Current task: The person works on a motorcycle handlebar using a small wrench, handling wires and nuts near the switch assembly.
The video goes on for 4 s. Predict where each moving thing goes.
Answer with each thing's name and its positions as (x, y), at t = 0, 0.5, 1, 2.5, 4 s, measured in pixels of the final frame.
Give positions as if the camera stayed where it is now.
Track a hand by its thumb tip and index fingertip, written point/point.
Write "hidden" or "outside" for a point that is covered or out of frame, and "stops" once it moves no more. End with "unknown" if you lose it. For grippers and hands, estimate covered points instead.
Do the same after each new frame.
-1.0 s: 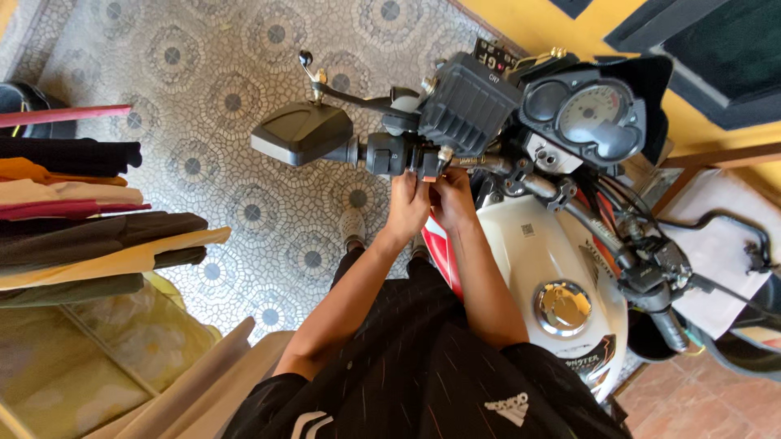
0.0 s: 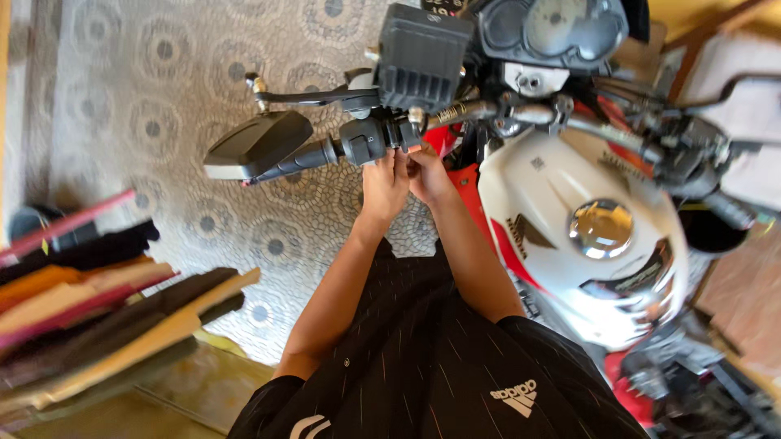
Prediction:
left hand: (402, 152)/(400, 156) (426, 144)/(434, 135) (419, 161)/(437, 151) (420, 174)/(423, 169) (418, 177)/(436, 172)
right hand: (410, 153)/(402, 150) (433, 142)/(423, 138) (425, 149)/(422, 149) (414, 161)/(413, 162) (422, 176)/(422, 175)

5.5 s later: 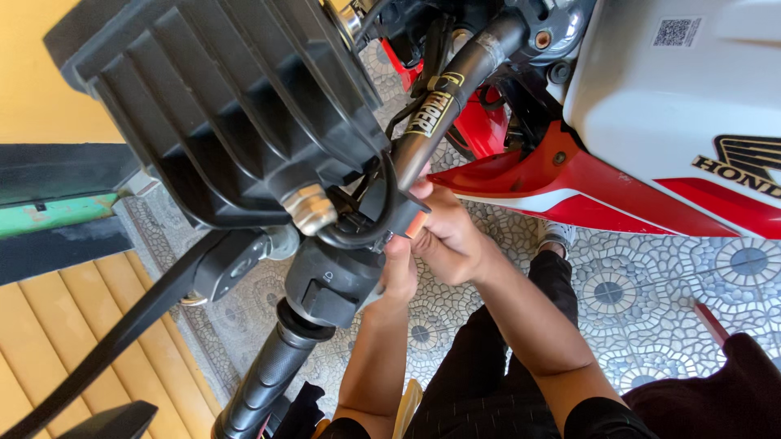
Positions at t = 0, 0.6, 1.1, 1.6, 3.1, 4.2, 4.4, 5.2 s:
small metal wrench: hidden hidden hidden hidden (407, 246) (392, 243) (398, 247) (453, 248)
left hand: (387, 240)/(399, 189) (380, 243)/(381, 193) (386, 248)/(375, 197) (405, 249)/(384, 201) (414, 271)/(426, 201) (397, 265)/(394, 225) (407, 271)/(414, 221) (448, 262)/(445, 220)
right hand: (398, 234)/(391, 237) (394, 234)/(394, 253) (389, 240)/(387, 253) (403, 234)/(394, 245) (424, 255)/(412, 239) (400, 242)/(395, 241) (405, 253)/(401, 244) (453, 258)/(451, 248)

